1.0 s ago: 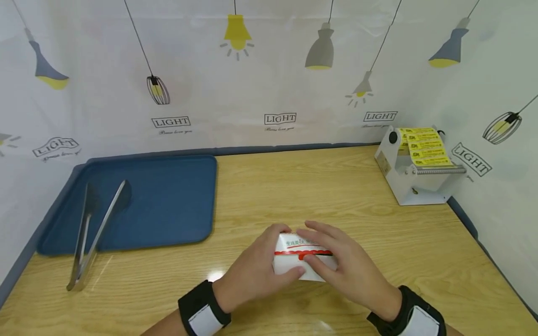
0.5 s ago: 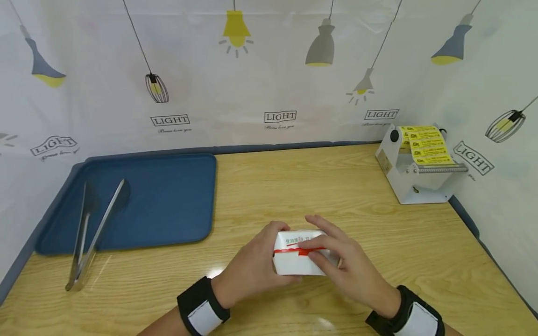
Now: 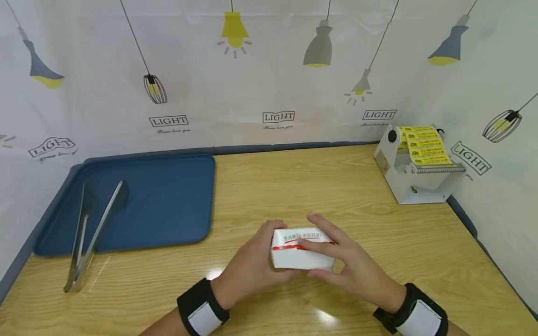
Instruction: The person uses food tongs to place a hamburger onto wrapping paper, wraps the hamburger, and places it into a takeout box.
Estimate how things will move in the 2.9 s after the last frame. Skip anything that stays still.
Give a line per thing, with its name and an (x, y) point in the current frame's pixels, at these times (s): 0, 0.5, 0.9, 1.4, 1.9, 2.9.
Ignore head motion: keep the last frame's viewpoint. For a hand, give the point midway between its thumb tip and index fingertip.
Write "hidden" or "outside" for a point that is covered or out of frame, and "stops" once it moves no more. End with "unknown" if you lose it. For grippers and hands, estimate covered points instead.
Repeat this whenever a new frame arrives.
left hand: (292, 245) (298, 243) (301, 249) stops
right hand: (303, 254) (306, 252) (307, 253) (310, 254) (306, 249) (312, 245)

